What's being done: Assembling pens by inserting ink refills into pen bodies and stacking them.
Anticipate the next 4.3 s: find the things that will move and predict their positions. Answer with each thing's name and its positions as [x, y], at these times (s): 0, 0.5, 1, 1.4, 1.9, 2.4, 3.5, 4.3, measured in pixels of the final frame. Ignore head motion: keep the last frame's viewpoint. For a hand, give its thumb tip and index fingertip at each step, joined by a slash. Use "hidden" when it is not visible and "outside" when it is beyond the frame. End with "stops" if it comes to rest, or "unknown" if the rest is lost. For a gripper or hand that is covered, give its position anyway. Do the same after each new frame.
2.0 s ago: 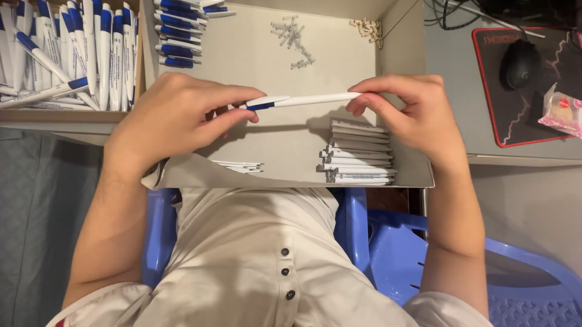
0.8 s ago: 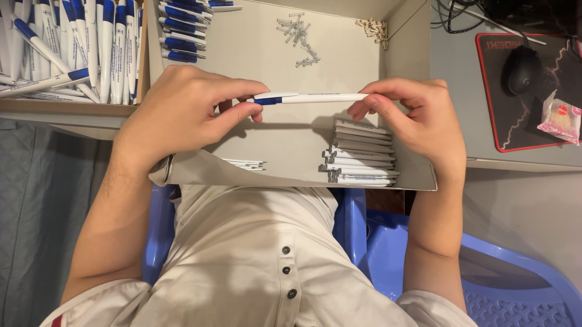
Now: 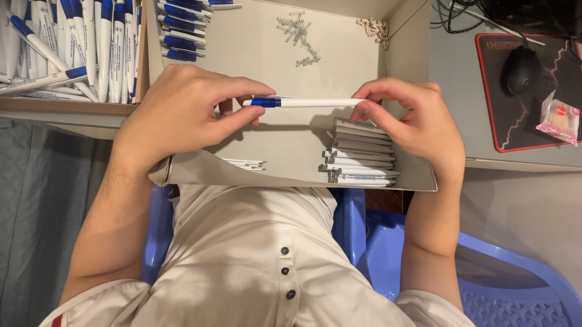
right hand: [360, 102]/[358, 104] [356, 109]/[352, 110] [353, 110]/[353, 107] [356, 106]/[350, 111] [356, 109]/[351, 113] [358, 107]/[358, 102] [360, 102]/[356, 112] [357, 108]/[353, 122]

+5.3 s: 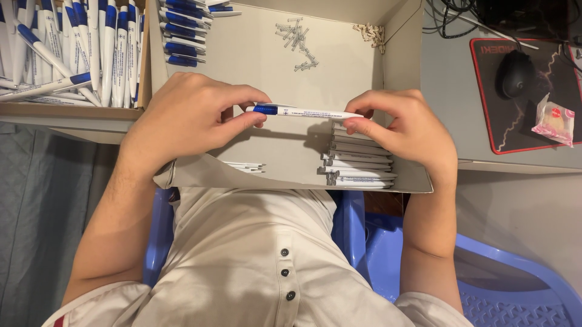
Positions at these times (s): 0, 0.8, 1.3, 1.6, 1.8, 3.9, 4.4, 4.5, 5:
white pen with blue top: [305, 113] [306, 112] [307, 109] [305, 112] [303, 113] [108, 28] stops
left hand: [260, 115]/[265, 110] [259, 112]/[260, 121] [260, 109]/[253, 125] [260, 112]/[251, 128] [261, 115]/[256, 127] outside/[31, 3] [207, 93]/[208, 92] [213, 119]/[213, 129] [213, 161]/[216, 157]
right hand: [347, 122]/[349, 122] [348, 118]/[351, 134] [347, 119]/[348, 127] [348, 115]/[349, 118] [349, 114]/[350, 131] [361, 124]/[350, 128] [358, 123]/[349, 128] [359, 124]/[350, 129] [356, 126]/[349, 134]

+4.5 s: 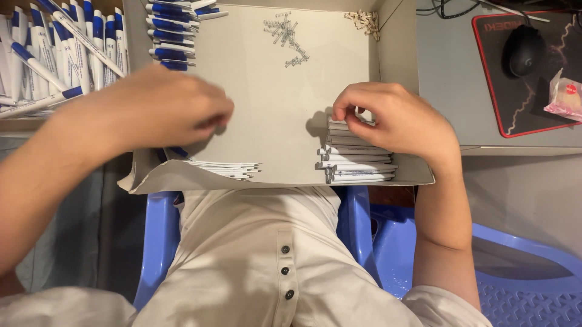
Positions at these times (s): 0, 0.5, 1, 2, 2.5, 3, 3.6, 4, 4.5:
thin white ink refill: hidden hidden [229, 162] [287, 57] [304, 57] [304, 61] [314, 11] [333, 39] [333, 58]
small metal spring: hidden hidden hidden hidden hidden hidden hidden [334, 82] [342, 93]
left hand: [203, 121]/[204, 131] [209, 163]/[211, 159] [212, 155]/[209, 154] [260, 52]/[251, 48] [280, 55]/[273, 54] [283, 57]/[271, 57] [296, 50]/[296, 44] [330, 77]/[330, 80] [333, 87]/[324, 88]
right hand: [352, 116]/[343, 121] [349, 118]/[342, 127] [356, 114]/[336, 128] [387, 133]/[385, 141] [385, 133]/[382, 141] [381, 128]/[372, 138] [373, 110]/[345, 109] [347, 98]/[344, 92] [356, 99]/[336, 99]

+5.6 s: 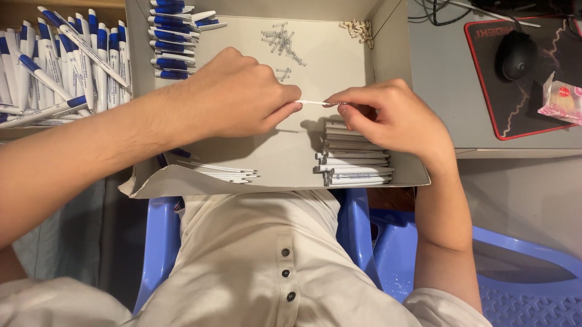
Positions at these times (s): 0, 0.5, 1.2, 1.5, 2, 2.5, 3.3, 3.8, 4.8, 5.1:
thin white ink refill: [309, 103] [321, 112] [304, 92] [291, 90] [287, 97] [286, 98] [299, 109] [305, 110] hidden hidden
small metal spring: [338, 104] [329, 112] [319, 93] [305, 90] [301, 100] [299, 102] hidden hidden hidden hidden
white pen barrel: [337, 124] [337, 124] [337, 124] [337, 124] [341, 123] [339, 113] [327, 115] [328, 116] [318, 114] [319, 113]
left hand: [295, 105]/[271, 103] [313, 114]/[287, 128] [303, 94]/[282, 112] [283, 90]/[269, 106] [281, 105]/[266, 117] [280, 104]/[266, 116] [283, 107]/[268, 115] [295, 108]/[285, 106] [158, 44]/[169, 55] [156, 47]/[165, 56]
right hand: [344, 107]/[330, 106] [339, 117]/[339, 133] [333, 115]/[326, 114] [354, 122]/[341, 130] [352, 127]/[331, 126] [350, 133]/[337, 127] [340, 133]/[313, 123] [338, 133]/[311, 123] [339, 127]/[310, 107] [342, 125]/[312, 106]

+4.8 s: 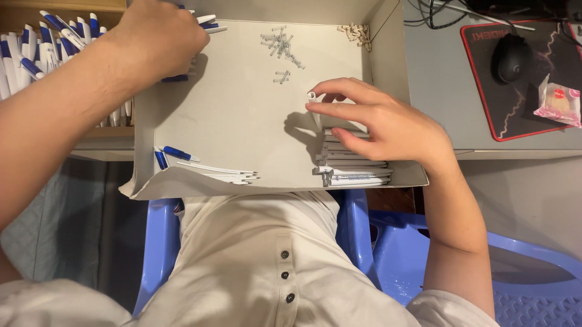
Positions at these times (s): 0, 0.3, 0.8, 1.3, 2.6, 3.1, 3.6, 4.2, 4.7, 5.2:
white pen barrel: [315, 110] [312, 109] [309, 109] [301, 114] [306, 114] [303, 113] [299, 112] [301, 111] [298, 112] [294, 114]
blue pen top with white clip: [174, 78] [174, 78] [211, 84] [249, 90] [263, 125] [257, 123] [251, 123] stops
small beige plastic pen insert: hidden hidden hidden hidden hidden hidden hidden [322, 95] [306, 102] [306, 103]
left hand: [157, 46]/[168, 57] [156, 49]/[165, 58] [156, 54]/[173, 66] [249, 100]/[263, 85] [258, 127]/[308, 109] [254, 126]/[308, 104] [247, 130]/[304, 100] [249, 129]/[303, 103] [252, 131]/[303, 102] [249, 130]/[299, 101]

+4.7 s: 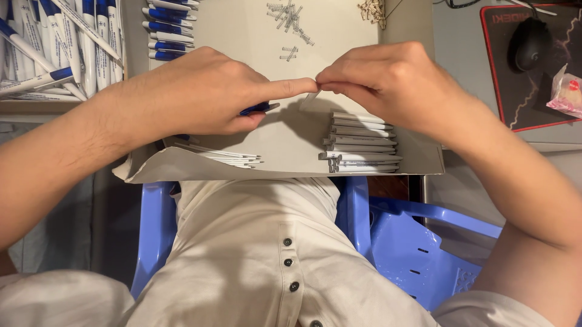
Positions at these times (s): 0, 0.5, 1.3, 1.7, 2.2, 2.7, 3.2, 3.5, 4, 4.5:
white pen barrel: [310, 97] [306, 98] [307, 101] [308, 102] [308, 105] [309, 107] [307, 86] [311, 91] [308, 68] [313, 86]
blue pen top with white clip: [258, 109] [255, 108] [303, 79] [311, 92] [301, 87] [290, 82] [278, 76] [278, 89] hidden hidden
left hand: [256, 115]/[313, 86] [253, 114]/[309, 84] [301, 85]/[298, 77] [279, 83]/[291, 92] [277, 85]/[293, 94] [278, 90]/[302, 94] [286, 99]/[285, 72] [288, 104]/[299, 84] [253, 65]/[254, 68] [259, 81]/[259, 89]
right hand: [326, 85]/[320, 81] [321, 87]/[310, 77] [315, 102]/[309, 84] [312, 107]/[305, 94] [310, 109]/[307, 100] [310, 111]/[309, 104] [312, 96]/[309, 90] [317, 94]/[309, 89] [354, 84]/[346, 70] [357, 90]/[356, 87]

